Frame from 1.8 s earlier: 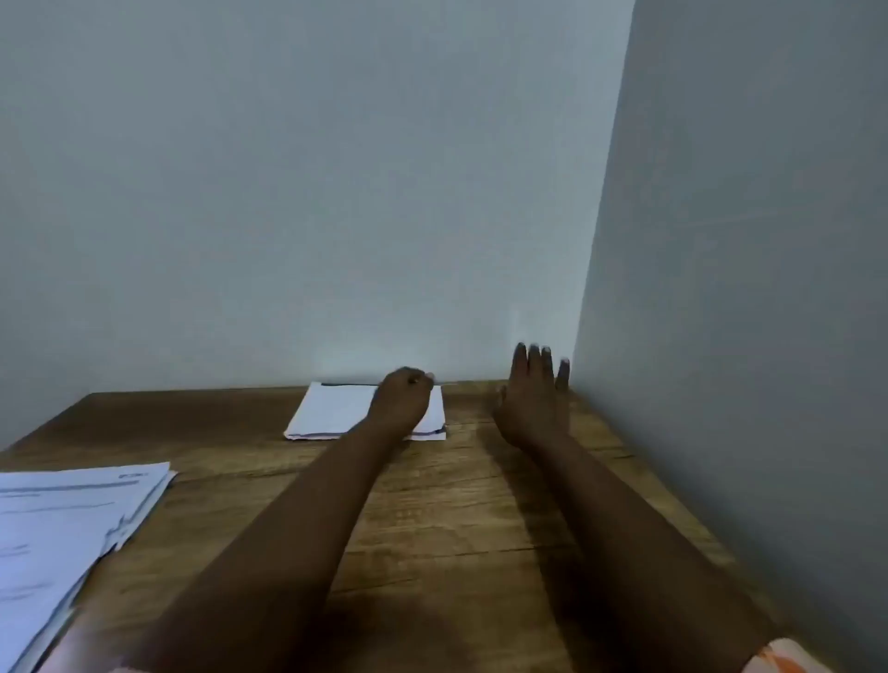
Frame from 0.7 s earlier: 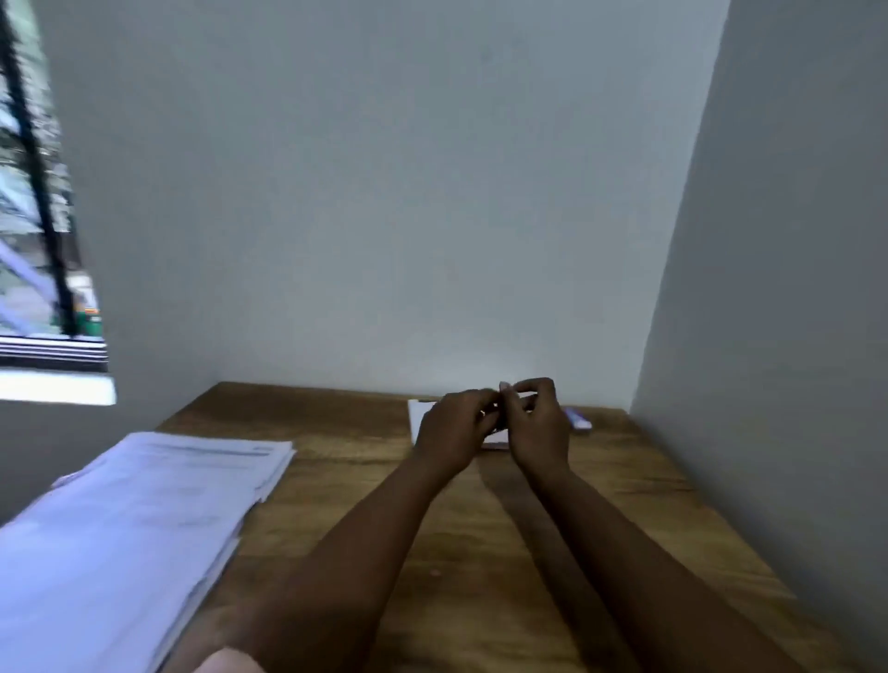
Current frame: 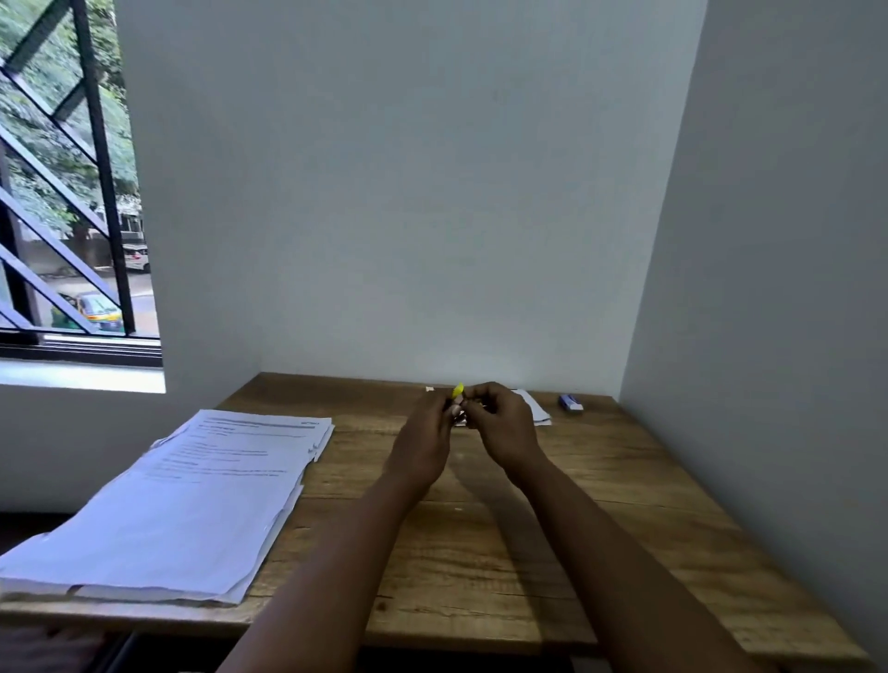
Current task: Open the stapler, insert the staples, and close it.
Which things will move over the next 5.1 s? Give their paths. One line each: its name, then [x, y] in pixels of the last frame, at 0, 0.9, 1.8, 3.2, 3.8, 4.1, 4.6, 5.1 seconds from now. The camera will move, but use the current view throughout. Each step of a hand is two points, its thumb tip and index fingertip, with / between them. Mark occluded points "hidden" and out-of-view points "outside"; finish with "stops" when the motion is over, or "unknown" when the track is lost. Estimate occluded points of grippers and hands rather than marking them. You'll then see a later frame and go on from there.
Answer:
metal stapler with yellow tips: [458, 404] [461, 415] [454, 429] [461, 449] [425, 472] [431, 468] [464, 449] [486, 436]
left hand: [456, 403]/[464, 403] [455, 374]/[464, 379] [454, 424]/[467, 426] [482, 439]/[486, 429] [482, 432]/[478, 426] [485, 437]/[479, 428] [494, 423]/[479, 449] [481, 440]/[498, 428]
right hand: [465, 404]/[462, 400] [496, 424]/[486, 431] [466, 426]/[469, 433] [492, 428]/[486, 440] [484, 434]/[483, 444] [485, 434]/[483, 439] [503, 424]/[496, 430] [516, 416]/[505, 421]

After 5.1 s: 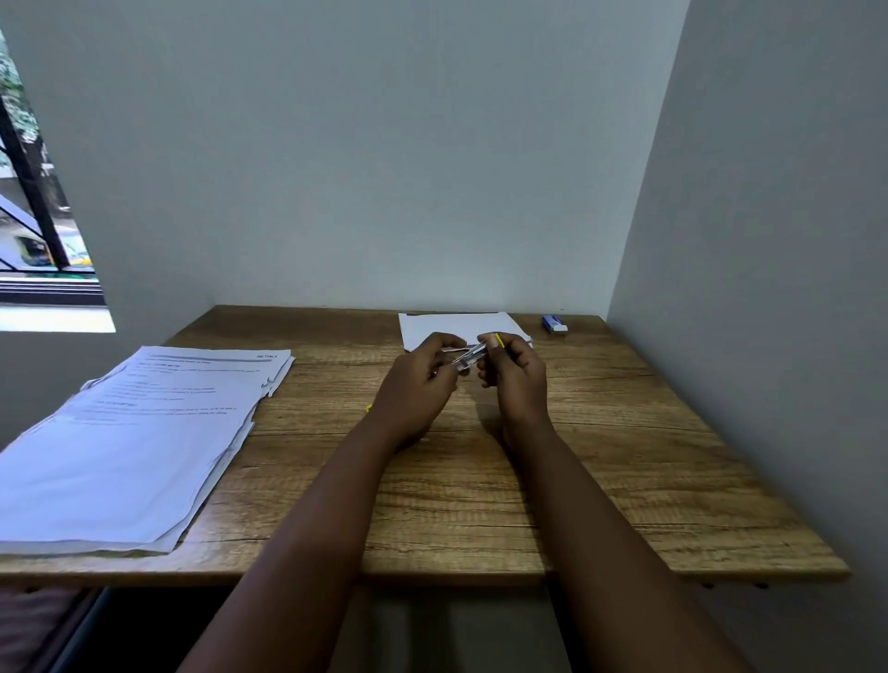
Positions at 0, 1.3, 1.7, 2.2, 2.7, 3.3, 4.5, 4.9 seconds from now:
metal stapler with yellow tips: [455, 361] [439, 397] [479, 364] [474, 366] [459, 362] [452, 359] [435, 388] [437, 399]
left hand: [448, 365]/[468, 352] [458, 361]/[462, 377] [483, 364]/[473, 351] [483, 363]/[473, 353] [469, 351]/[473, 365] [457, 348]/[472, 359] [446, 353]/[469, 354] [456, 346]/[466, 390]
right hand: [489, 338]/[478, 344] [476, 337]/[461, 353] [470, 361]/[462, 346] [480, 363]/[467, 353] [484, 357]/[465, 362] [477, 359]/[456, 368] [485, 341]/[459, 355] [499, 333]/[461, 350]

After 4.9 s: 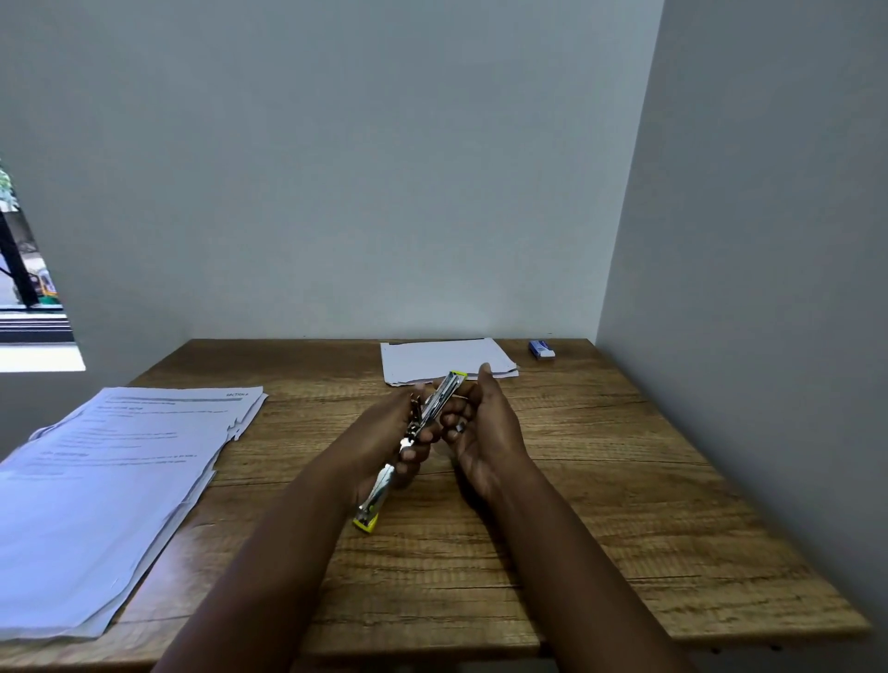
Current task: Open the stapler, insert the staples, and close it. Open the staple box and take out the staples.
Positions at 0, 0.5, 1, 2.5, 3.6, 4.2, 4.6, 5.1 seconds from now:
metal stapler with yellow tips: [411, 440] [416, 413] [431, 441] hidden [397, 457] stops
small blue and white staple box: [541, 350] [541, 350] [541, 350] hidden [407, 393] [409, 382] [409, 386] [408, 396]
strip of staples: [462, 397] hidden hidden hidden hidden hidden hidden [457, 367]
left hand: [432, 381]/[440, 431] [411, 376]/[404, 433] [449, 441]/[438, 435] [547, 305]/[542, 346] [405, 389]/[398, 396] [393, 365]/[392, 372] [416, 386]/[395, 374] [413, 391]/[390, 380]
right hand: [478, 365]/[438, 384] [433, 373]/[428, 393] [488, 389]/[491, 391] [545, 350]/[550, 353] [414, 378]/[434, 398] [444, 398]/[439, 404] [450, 398]/[452, 401] [466, 384]/[447, 383]

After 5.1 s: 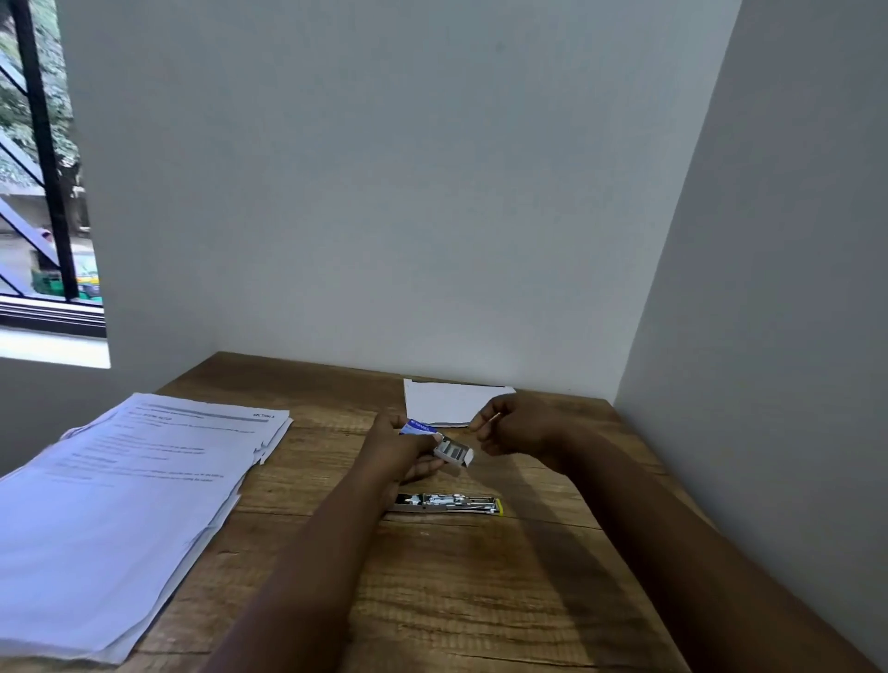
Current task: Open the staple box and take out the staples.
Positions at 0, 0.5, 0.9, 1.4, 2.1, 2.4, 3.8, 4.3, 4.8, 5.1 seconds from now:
strip of staples: [490, 419] [477, 402] [477, 421] [490, 413] [503, 447] hidden [468, 451] [470, 450] stops
left hand: [440, 436]/[418, 421] [448, 452]/[417, 417] [437, 439]/[422, 425] [438, 436]/[423, 424] [447, 447]/[416, 416] [450, 449]/[426, 424] [451, 453]/[439, 435] [450, 450]/[435, 422] [459, 455]/[442, 423] [459, 454]/[444, 425]
right hand: [496, 437]/[480, 434] [451, 427]/[460, 414] [458, 441]/[458, 424] [472, 410]/[467, 410] [461, 457]/[475, 456] [463, 462]/[462, 446] [479, 455]/[465, 445] [474, 458]/[463, 440] [475, 465]/[469, 453] [473, 458]/[463, 447]

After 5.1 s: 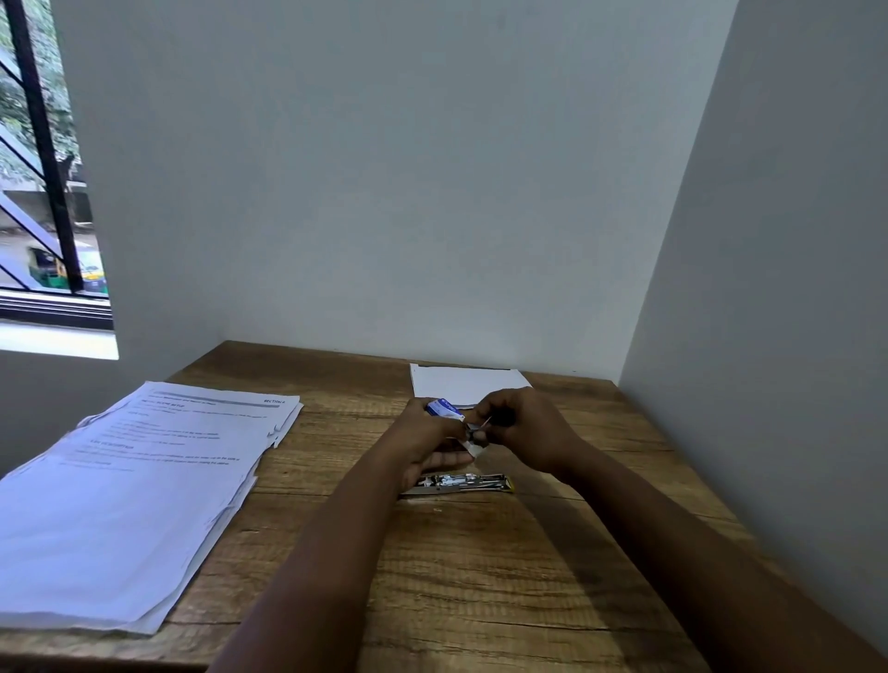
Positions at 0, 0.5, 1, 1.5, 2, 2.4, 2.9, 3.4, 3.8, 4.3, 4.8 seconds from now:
small blue and white staple box: [451, 418] [454, 417] [457, 420] [456, 422] [455, 422] [458, 418] [459, 416] [469, 419] [551, 390] [610, 386] [610, 390]
left hand: [468, 434]/[453, 406] [468, 431]/[467, 412] [465, 431]/[457, 409] [463, 431]/[454, 407] [457, 421]/[459, 415] [458, 420]/[463, 415] [457, 424]/[454, 410] [452, 428]/[464, 414] [537, 405]/[529, 378] [610, 406]/[598, 383] [600, 414]/[593, 393]
right hand: [483, 437]/[473, 426] [486, 427]/[476, 417] [491, 405]/[489, 394] [481, 426]/[479, 427] [469, 445]/[466, 430] [467, 435]/[474, 430] [463, 429]/[465, 412] [460, 435]/[459, 431] [534, 417]/[537, 411] [605, 393]/[609, 403] [601, 393]/[613, 402]

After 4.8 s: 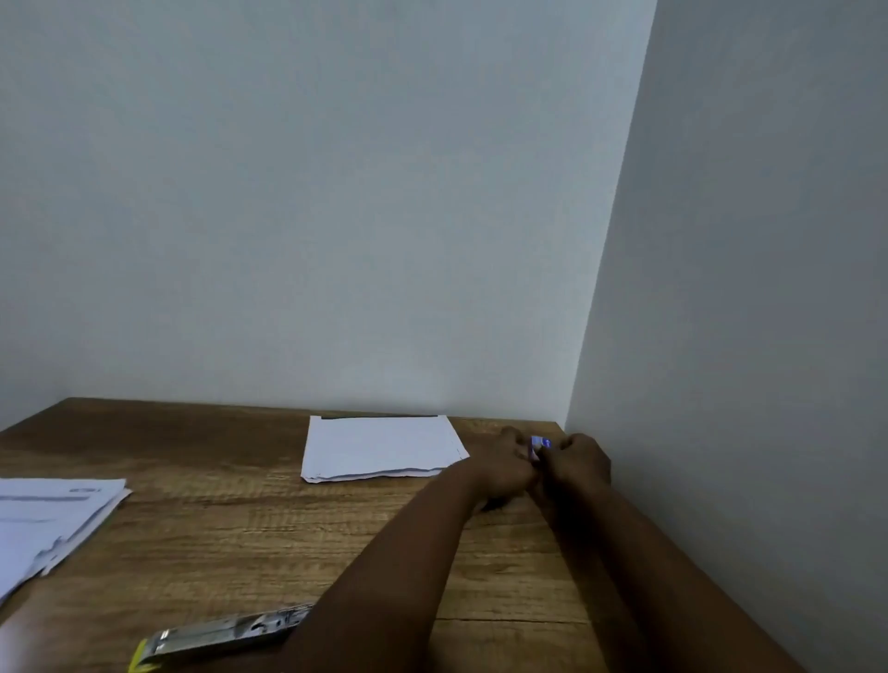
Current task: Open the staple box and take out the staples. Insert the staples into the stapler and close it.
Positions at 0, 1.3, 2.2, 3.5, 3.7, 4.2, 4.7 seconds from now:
metal stapler with yellow tips: [271, 624] [257, 631] [234, 651] [297, 593] [294, 595] [291, 599] [286, 601]
small blue and white staple box: [540, 447] [532, 472] stops
strip of staples: hidden hidden hidden [333, 544] [319, 569] [319, 578] [312, 586]
left hand: [534, 475]/[529, 444] [360, 547]/[342, 591] [294, 589]/[334, 628] [288, 618]/[281, 588] [290, 622]/[279, 595] [287, 628]/[274, 601] [287, 633]/[274, 604]
right hand: [539, 443]/[555, 452] [363, 581]/[339, 579] [328, 546]/[330, 609] [352, 529]/[343, 502] [327, 544]/[337, 552] [340, 570]/[327, 568] [327, 574]/[323, 568]

